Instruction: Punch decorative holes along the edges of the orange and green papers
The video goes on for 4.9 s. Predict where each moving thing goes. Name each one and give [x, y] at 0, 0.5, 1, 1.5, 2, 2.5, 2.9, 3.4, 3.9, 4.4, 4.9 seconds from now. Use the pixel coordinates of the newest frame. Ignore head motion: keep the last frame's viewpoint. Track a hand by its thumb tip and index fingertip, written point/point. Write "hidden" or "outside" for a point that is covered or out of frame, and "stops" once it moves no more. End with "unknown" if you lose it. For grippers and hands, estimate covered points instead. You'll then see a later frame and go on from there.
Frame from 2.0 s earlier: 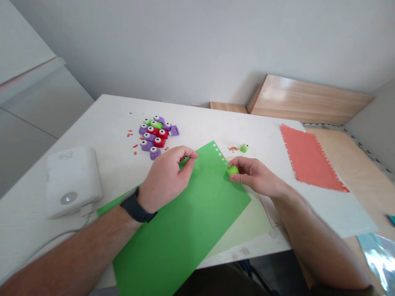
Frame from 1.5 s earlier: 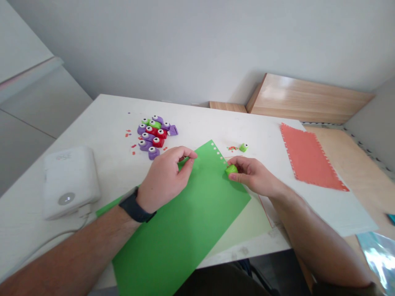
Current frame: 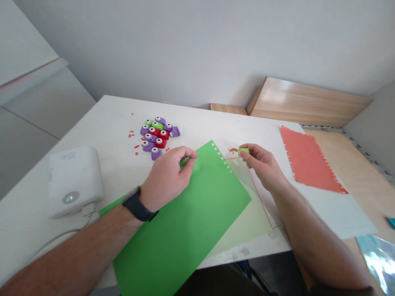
green paper sheet: [179, 218] [179, 218] [179, 219] [178, 221] [177, 224] [178, 228] [178, 229] [176, 223] [180, 219] [176, 213] [177, 209]
green craft punch: [244, 151] [243, 150] [249, 145] [255, 148] stops
purple craft punch: [176, 132] [176, 132] [176, 132] [176, 132] [176, 132] [176, 132] [174, 131] [223, 135] [235, 158] stops
left hand: [195, 159]/[197, 159] [195, 160]/[198, 160] [196, 160]/[198, 160] [195, 161]/[198, 161] [193, 163]/[198, 162] [192, 166]/[198, 165] [193, 167]/[199, 167] [192, 163]/[198, 162] [193, 161]/[197, 159] stops
right hand: [240, 154]/[239, 149] [241, 155]/[242, 144] [246, 149]/[250, 140] [255, 151]/[253, 149] [258, 143]/[261, 138] [181, 138]/[185, 128] [170, 135]/[175, 128] [217, 139]/[222, 128] [236, 158]/[231, 151] [234, 160]/[230, 152] [235, 163]/[230, 155]

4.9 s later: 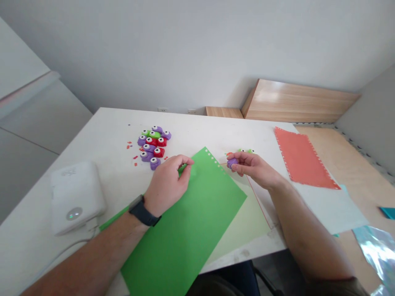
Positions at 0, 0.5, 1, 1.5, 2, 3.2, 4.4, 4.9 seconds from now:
purple craft punch: [232, 164] [231, 168] [232, 169] [233, 169] [232, 171] stops
right hand: [232, 168]/[228, 160] [232, 171]/[227, 166] [233, 172]/[227, 166] [232, 173]/[227, 167] [231, 175]/[226, 169] [228, 180]/[224, 173] stops

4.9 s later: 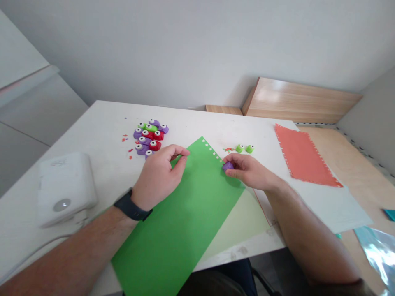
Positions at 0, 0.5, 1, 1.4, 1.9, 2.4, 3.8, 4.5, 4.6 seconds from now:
purple craft punch: [228, 167] [229, 167] [228, 167] [228, 166] [227, 167] [227, 168] [233, 160] [245, 144] [242, 146]
right hand: [224, 174]/[222, 168] [227, 174]/[224, 167] [225, 174]/[223, 169] [225, 173]/[223, 168] [224, 172]/[222, 168] [225, 174]/[222, 169] [229, 163]/[226, 160] [241, 150]/[240, 140] [242, 151]/[239, 141]

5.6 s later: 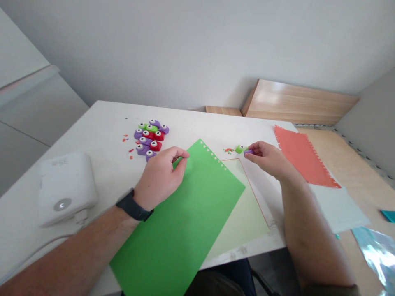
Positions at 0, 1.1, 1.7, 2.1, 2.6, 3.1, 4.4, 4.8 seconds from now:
green paper sheet: [175, 214] [177, 224] [177, 233] [177, 230] [175, 219] [174, 216] stops
purple craft punch: [249, 153] hidden [241, 160] hidden hidden hidden hidden hidden
purple craft punch: [150, 155] [150, 155] [152, 157] [179, 134] [230, 158] [231, 159] [234, 160] [233, 162]
left hand: [187, 159]/[188, 157] [187, 165]/[193, 164] [191, 168]/[194, 165] [189, 167]/[194, 166] [187, 162]/[190, 161] [187, 161]/[189, 159] [187, 159]/[188, 157] [186, 158]/[187, 156]
right hand: [246, 154]/[248, 151] [214, 150]/[214, 143] [152, 159]/[150, 154] [177, 138]/[182, 132] [233, 159]/[228, 153] [234, 160]/[229, 152] [233, 163]/[229, 155] [232, 165]/[229, 158]

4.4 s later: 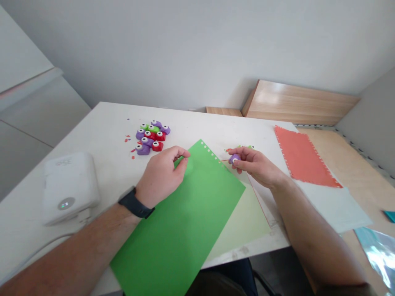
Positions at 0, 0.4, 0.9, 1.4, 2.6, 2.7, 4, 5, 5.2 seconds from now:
right hand: [233, 163]/[229, 154] [233, 165]/[230, 157] [233, 166]/[228, 158] [233, 164]/[229, 158] [233, 165]/[228, 158] [233, 165]/[228, 158] [232, 170]/[225, 161] [230, 170]/[226, 164] [229, 170]/[227, 164]

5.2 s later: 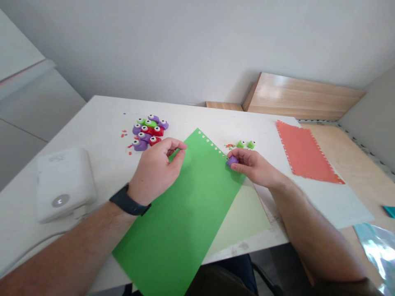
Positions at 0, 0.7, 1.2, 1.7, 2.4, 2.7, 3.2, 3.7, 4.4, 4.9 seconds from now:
purple craft punch: [233, 162] [232, 161] [234, 160] [238, 155] [236, 156] [236, 157] [244, 148] [244, 141] [240, 142] [239, 144]
right hand: [229, 167]/[227, 161] [229, 167]/[227, 160] [232, 167]/[228, 158] [236, 159]/[233, 152] [234, 160]/[231, 153] [234, 161]/[231, 154] [240, 152]/[238, 143] [245, 147]/[241, 136] [237, 149]/[237, 138] [239, 147]/[240, 138]

